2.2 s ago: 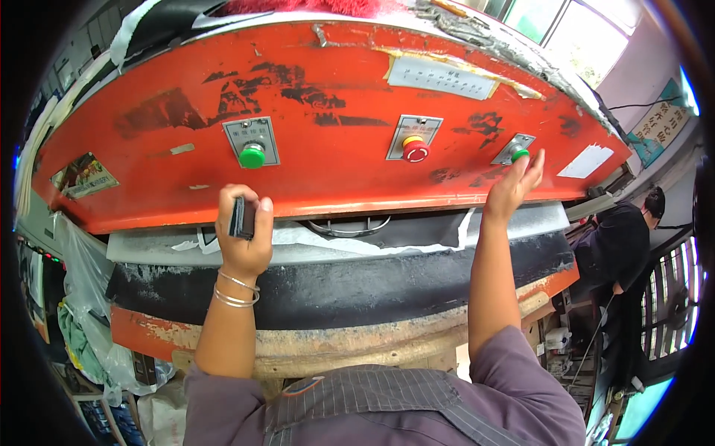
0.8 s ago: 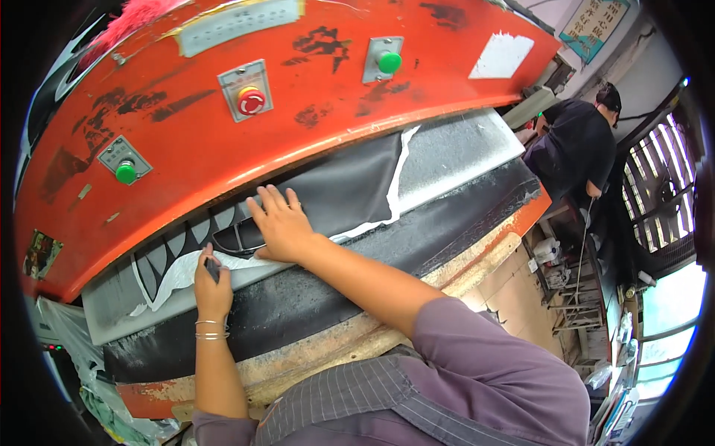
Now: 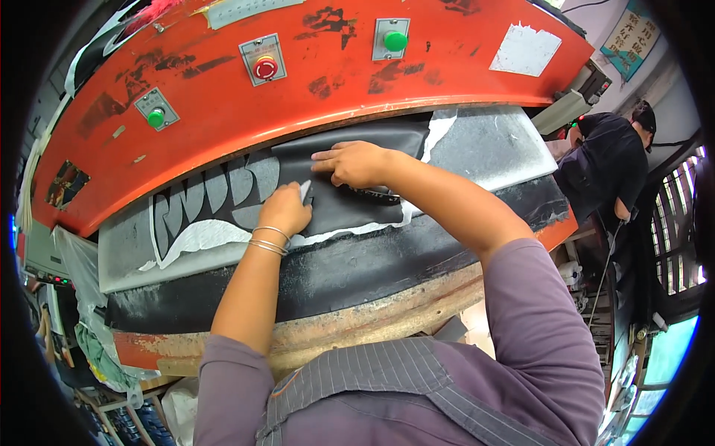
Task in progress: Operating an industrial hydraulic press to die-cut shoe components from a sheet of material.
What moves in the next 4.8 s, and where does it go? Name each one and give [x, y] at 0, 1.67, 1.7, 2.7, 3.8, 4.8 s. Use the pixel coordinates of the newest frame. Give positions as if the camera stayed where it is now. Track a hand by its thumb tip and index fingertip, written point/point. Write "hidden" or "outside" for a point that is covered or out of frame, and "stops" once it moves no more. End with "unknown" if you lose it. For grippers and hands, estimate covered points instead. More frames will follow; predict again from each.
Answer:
half-moon steel cutting die: [363, 187] [355, 186] [356, 186] [358, 188] hidden [424, 296]
stack of cut black and grey pieces: [302, 196] [278, 238] [278, 238] [202, 226] [230, 339] [313, 311]
sliding press table with grey cutting board: [330, 240] [330, 240] [330, 240] [330, 240] [316, 249] [316, 281]
left hand: [309, 206]/[298, 194] [310, 228]/[306, 215] [311, 228]/[307, 216] [197, 193]/[196, 193] [288, 320]/[276, 313] [328, 311]/[314, 284]
right hand: [343, 178]/[334, 180] [393, 190]/[389, 159] [394, 191]/[388, 161] [413, 167]/[417, 140] [354, 327]/[346, 298] [423, 315]/[418, 284]

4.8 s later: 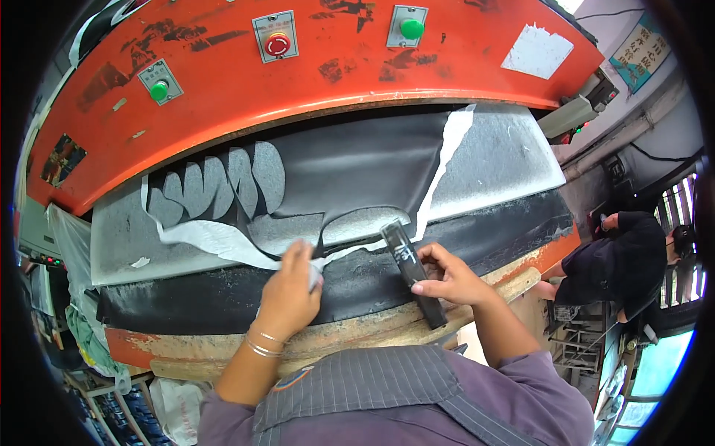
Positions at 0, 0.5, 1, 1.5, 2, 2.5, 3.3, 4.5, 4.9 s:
half-moon steel cutting die: [413, 273] [323, 204] [310, 167] [308, 166] hidden hidden [328, 147] [329, 161] [333, 162]
stack of cut black and grey pieces: [304, 279] [266, 295] [310, 337] [218, 267] [187, 147] [298, 324] [285, 241] [231, 220] [140, 120]
sliding press table with grey cutting board: [330, 245] [330, 245] [330, 245] [330, 245] [330, 245] [305, 244] [294, 253] stops
left hand: [318, 280]/[306, 252] [242, 249]/[256, 248] [294, 313]/[316, 307] [209, 232]/[220, 228] [197, 161]/[188, 142] [310, 333]/[291, 311] [292, 255]/[278, 214] [243, 215]/[233, 197] [146, 123]/[130, 116]
right hand: [411, 291]/[409, 260] [308, 221]/[320, 201] [306, 222]/[316, 173] [309, 197]/[328, 142] [373, 103]/[403, 78] [332, 336]/[337, 319] [322, 184]/[338, 156] [333, 193]/[350, 138] [411, 11]/[456, 1]

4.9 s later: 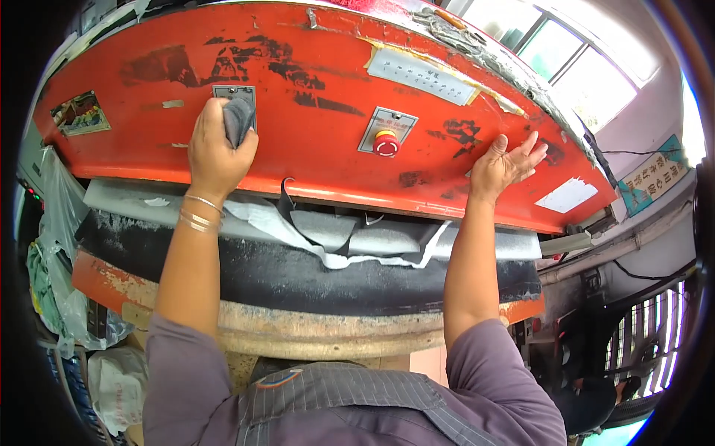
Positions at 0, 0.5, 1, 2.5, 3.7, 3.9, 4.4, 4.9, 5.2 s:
half-moon steel cutting die: [383, 215] [388, 219] [392, 223] [392, 223] [392, 223] [402, 220] [430, 225] [427, 227] [417, 227]
stack of cut black and grey pieces: [238, 120] [317, 349] [321, 324] [208, 190] [356, 323] [372, 282] [369, 290] [362, 279] [215, 189]
sliding press table with grey cutting board: [311, 265] [320, 268] [336, 270] [325, 275] [356, 278] [340, 270] stops
left hand: [243, 126]/[229, 112] [329, 359]/[320, 337] [324, 338]/[317, 316] [237, 184]/[219, 170] [357, 337]/[349, 316] [370, 296]/[368, 270] [365, 302]/[372, 265] [366, 290]/[365, 265] [232, 174]/[223, 168]
right hand: [504, 139]/[539, 142] [339, 358]/[339, 334] [353, 278]/[372, 258] [451, 193]/[476, 178] [379, 277]/[397, 256] [380, 227]/[401, 211] [407, 261]/[432, 231] [408, 263]/[431, 234] [448, 211]/[476, 190]

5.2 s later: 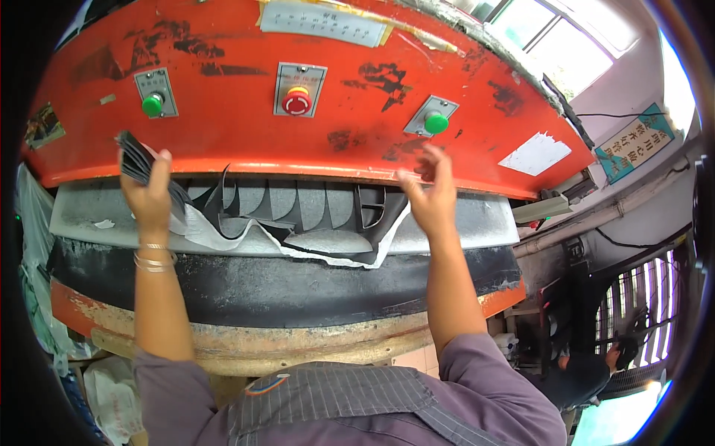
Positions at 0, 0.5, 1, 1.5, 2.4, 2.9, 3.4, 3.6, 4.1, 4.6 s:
half-moon steel cutting die: [372, 205] [372, 205] [372, 205] [372, 205] [397, 203] [396, 203] [394, 200] [396, 202] [394, 206] [394, 212]
stack of cut black and grey pieces: [149, 171] [262, 302] [328, 346] [385, 274] [362, 256] [376, 215] [348, 287] [384, 297] [364, 295] [363, 297]
sliding press table with grey cutting board: [285, 265] [285, 265] [313, 265] [334, 269] stops
left hand: [164, 154]/[156, 150] [267, 321]/[255, 292] [334, 358]/[319, 342] [381, 289]/[378, 263] [376, 255]/[367, 235] [379, 227]/[362, 210] [367, 287]/[362, 265] [381, 312]/[377, 284] [380, 303]/[381, 287] [379, 306]/[381, 290]
right hand: [396, 176]/[425, 152] [360, 306]/[370, 286] [350, 344]/[353, 331] [397, 242]/[401, 223] [396, 212]/[403, 192] [395, 239]/[401, 209] [398, 234]/[399, 206] [400, 235]/[401, 210] [403, 230]/[402, 215] [404, 235]/[404, 220]

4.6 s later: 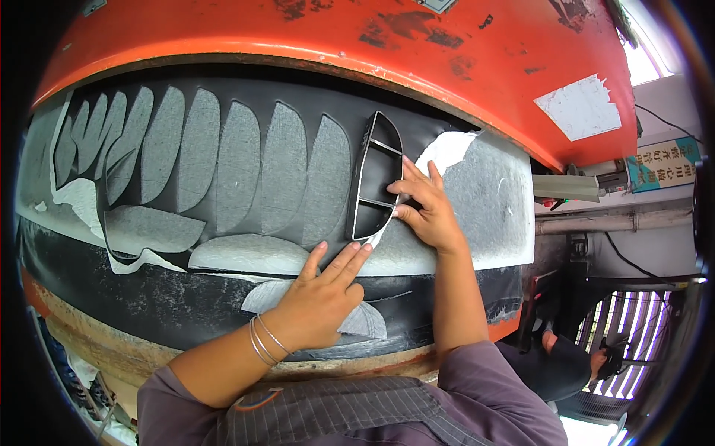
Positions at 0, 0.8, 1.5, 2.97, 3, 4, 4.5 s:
half-moon steel cutting die: [378, 176] [363, 161] hidden [295, 259] [291, 268] [211, 258] [179, 252]
stack of cut black and grey pieces: [315, 310] [96, 201] outside [267, 324] [263, 333] outside outside
black leather sheet with white backing: [240, 173] [240, 173] [240, 173] [240, 173] [240, 173] [240, 173] [248, 59]
sliding press table with grey cutting board: [274, 265] [274, 265] [211, 209] [276, 190] stops
left hand: [338, 322]/[342, 303] [148, 224]/[133, 162] [208, 387]/[169, 332] [274, 256]/[289, 243] [276, 275]/[286, 257] outside [86, 360]/[88, 354]
right hand: [389, 214]/[392, 190] [373, 191]/[408, 133] [271, 363]/[287, 319] [304, 321]/[290, 269] [296, 332]/[280, 281] [215, 184]/[220, 160] [383, 87]/[413, 81]

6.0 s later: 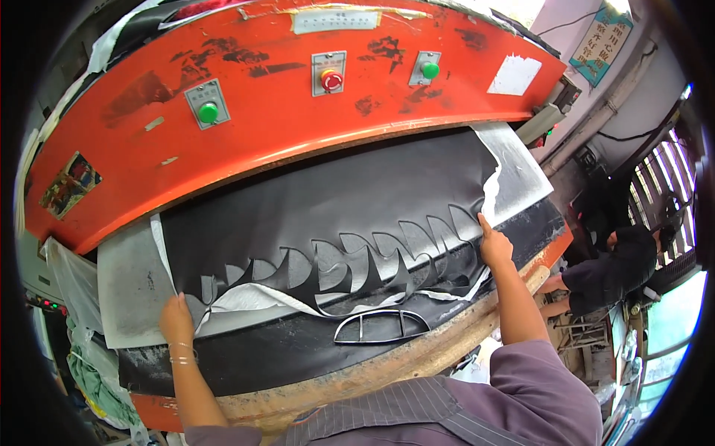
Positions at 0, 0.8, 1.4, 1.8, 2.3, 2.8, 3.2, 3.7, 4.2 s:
half-moon steel cutting die: [381, 327] [371, 325] [523, 247] [523, 235] [521, 234] [525, 232] [466, 192] [463, 190] [497, 184]
black leather sheet with white backing: [330, 229] [351, 230] [405, 218] stops
left hand: [180, 294]/[179, 305] [263, 251]/[248, 229] [299, 239]/[273, 221] [490, 216]/[477, 192] [438, 199]/[417, 174] [478, 251]/[468, 228] [473, 247]/[460, 223] [476, 245]/[462, 220] [257, 229]/[255, 218]
right hand: [488, 237]/[479, 214] [382, 347]/[379, 305] [531, 248]/[522, 225] [515, 264]/[521, 240] [512, 268]/[520, 245] [521, 268]/[525, 241] [478, 230]/[472, 200] [477, 227]/[468, 198] [494, 210]/[499, 171]

